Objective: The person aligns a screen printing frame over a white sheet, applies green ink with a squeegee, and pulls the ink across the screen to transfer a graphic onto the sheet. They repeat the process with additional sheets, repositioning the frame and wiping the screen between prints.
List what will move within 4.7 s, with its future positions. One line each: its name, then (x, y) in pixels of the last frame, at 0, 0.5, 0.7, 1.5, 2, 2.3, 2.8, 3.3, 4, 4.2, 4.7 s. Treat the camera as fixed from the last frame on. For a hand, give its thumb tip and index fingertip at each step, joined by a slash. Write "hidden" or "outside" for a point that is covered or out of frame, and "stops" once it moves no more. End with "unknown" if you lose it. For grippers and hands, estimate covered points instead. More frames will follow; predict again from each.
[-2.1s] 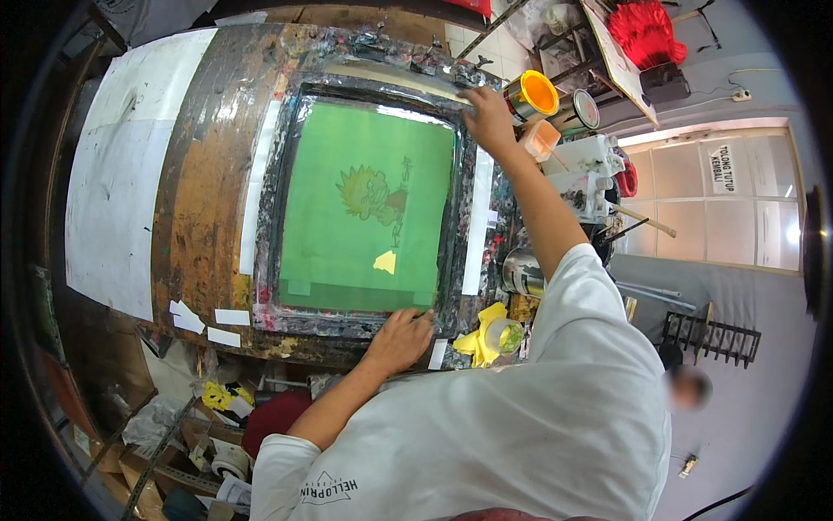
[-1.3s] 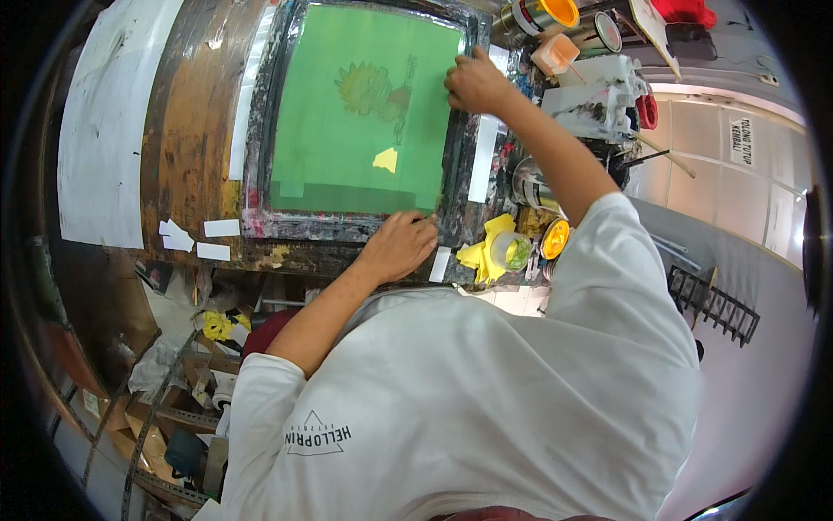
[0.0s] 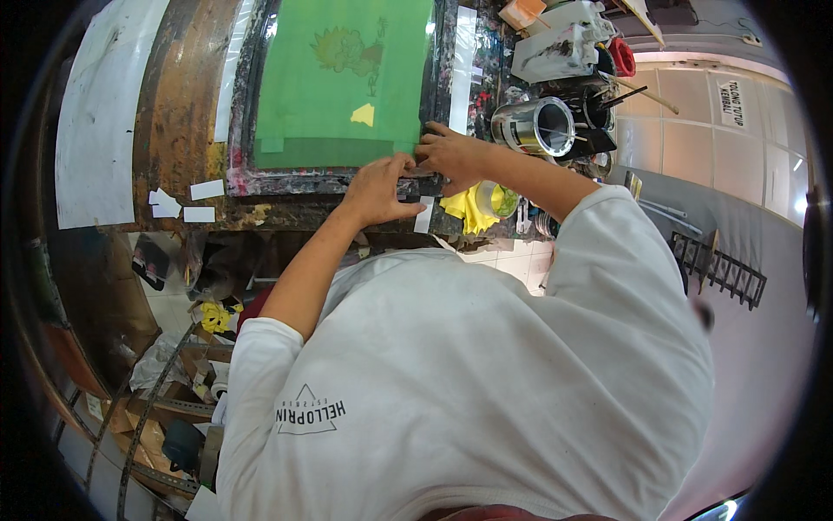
green mesh screen printing frame: (341, 81) (346, 81) (346, 80) (346, 79) (345, 80) (346, 64) (346, 73) stops
left hand: (419, 195)/(409, 165) (406, 198)/(399, 163) (406, 198)/(398, 162) (398, 203)/(422, 177) (406, 205)/(418, 190) (410, 47)/(406, 34) outside outside stops
right hand: (443, 189)/(420, 173) (428, 199)/(408, 161) (429, 198)/(413, 172) (405, 232)/(410, 193) (428, 228)/(427, 212) (435, 74)/(440, 60) outside outside outside outside (442, 1)/outside

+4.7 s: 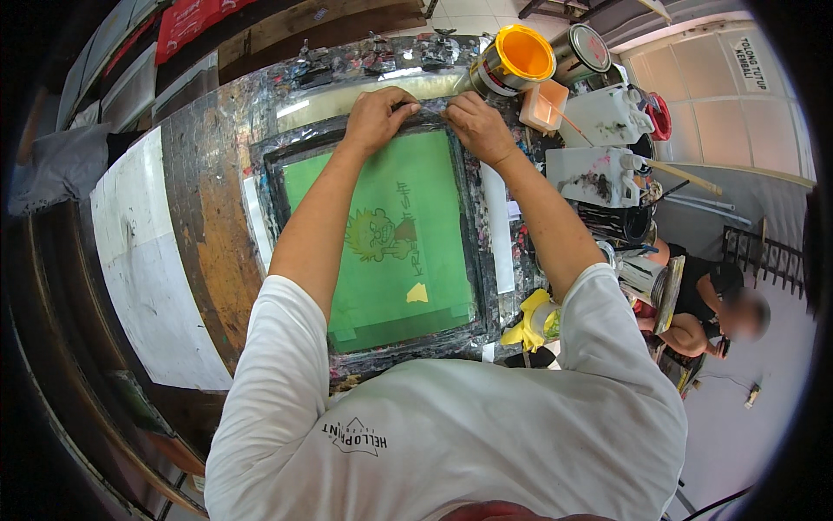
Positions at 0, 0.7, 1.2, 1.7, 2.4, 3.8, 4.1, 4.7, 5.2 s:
left hand: (418, 107)/(412, 106) (418, 106)/(408, 100) (422, 104)/(410, 100) (424, 103)/(412, 99) (425, 103)/(410, 103) (420, 100)/(410, 101) (420, 100)/(408, 101) (315, 130)/(293, 103) (257, 120)/(250, 108)
right hand: (451, 122)/(448, 114) (458, 121)/(457, 109) (449, 130)/(449, 102) (451, 131)/(448, 101) (450, 120)/(474, 104) (432, 114)/(448, 92) (451, 100)/(450, 93) (426, 115)/(447, 82) (463, 91)/(481, 73)

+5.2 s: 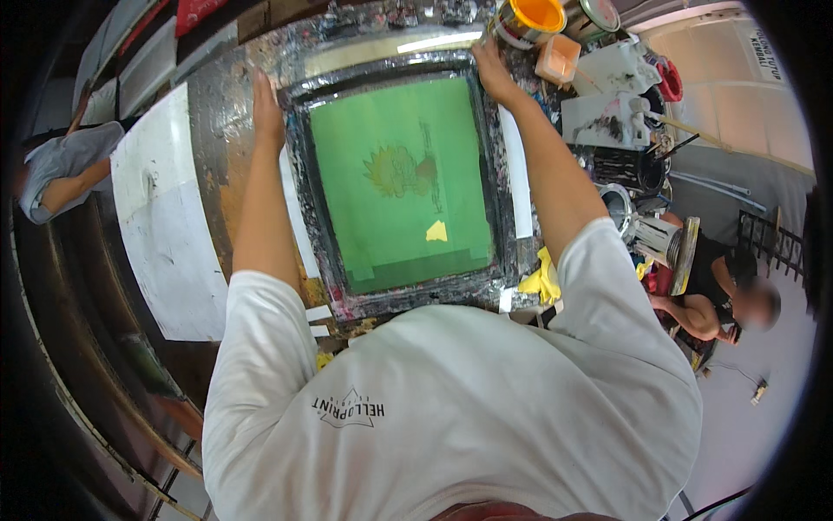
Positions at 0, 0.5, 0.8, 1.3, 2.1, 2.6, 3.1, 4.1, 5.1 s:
green mesh screen printing frame: (401, 184) (397, 186) (399, 183) (401, 188) (372, 148) (391, 143) (391, 141) (396, 142) (389, 164)
left hand: (278, 77)/(270, 70) (335, 261)/(307, 251) (334, 251)/(310, 245) (336, 258)/(302, 240) (295, 220)/(274, 205) (308, 210)/(285, 194) (317, 209)/(291, 193) (324, 211)/(291, 201) (441, 306)/(437, 274)
right hand: (470, 46)/(486, 32) (487, 221)/(511, 199) (487, 205)/(506, 204) (499, 205)/(516, 200) (469, 161)/(489, 157) (489, 159)/(509, 154) (483, 157)/(502, 155) (488, 203)/(512, 177) (452, 250)/(439, 232)

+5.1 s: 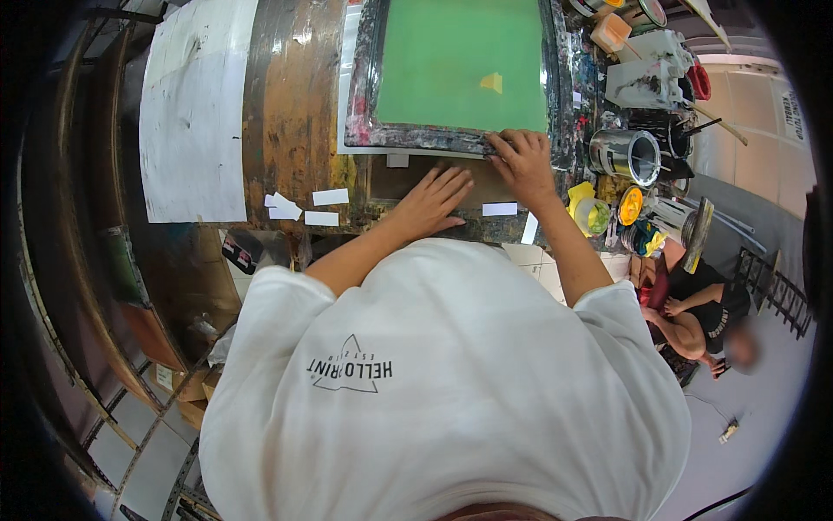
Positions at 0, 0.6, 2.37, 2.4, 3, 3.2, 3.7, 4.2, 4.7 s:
left hand: (463, 222)/(470, 184) (476, 213)/(469, 154) (464, 215)/(465, 177) (465, 216)/(467, 179) (359, 95)/(345, 83) (365, 71)/(346, 61) (365, 74)/(344, 72) stops
right hand: (495, 158)/(489, 133) (498, 155)/(493, 130) (479, 164)/(475, 140) (478, 166)/(474, 141) (475, 165)/(474, 143) (502, 136)/(519, 111) (534, 107)/(553, 97) stops

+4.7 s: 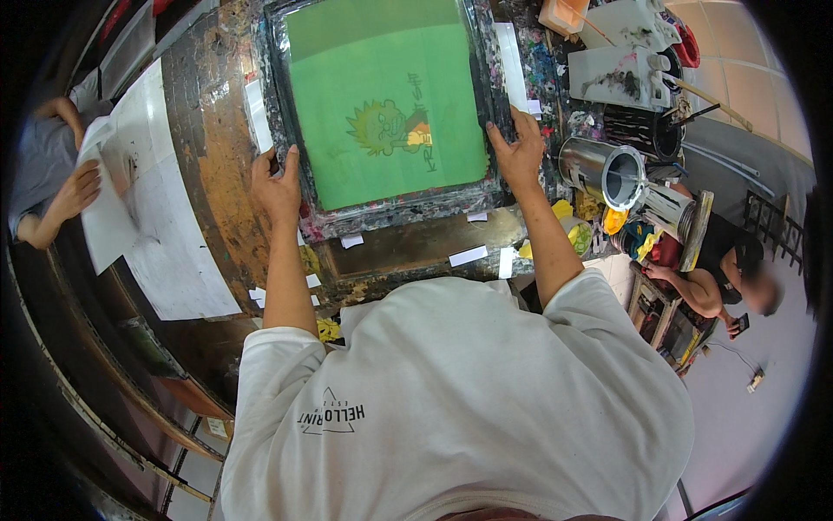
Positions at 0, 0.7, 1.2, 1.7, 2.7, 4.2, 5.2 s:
right hand: (490, 124)/(510, 105) (491, 124)/(507, 105) (487, 116)/(510, 91) (488, 118)/(496, 95) (468, 76)/(491, 69) outside outside

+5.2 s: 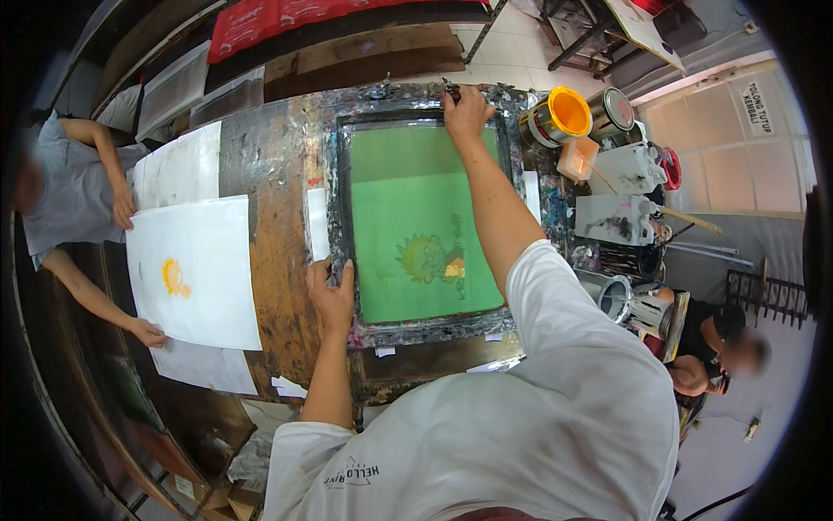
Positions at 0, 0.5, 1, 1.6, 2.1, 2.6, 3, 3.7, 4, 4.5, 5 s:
right hand: (444, 95)/(454, 91) (448, 91)/(469, 84) (380, 100)/(399, 94) (383, 93)/(394, 87) (386, 98)/(393, 89) (393, 90)/(390, 58) (408, 68)/(400, 73) (411, 75)/(404, 75) (408, 81)/(380, 76) (386, 86)/(379, 79) (376, 74)/(380, 73)

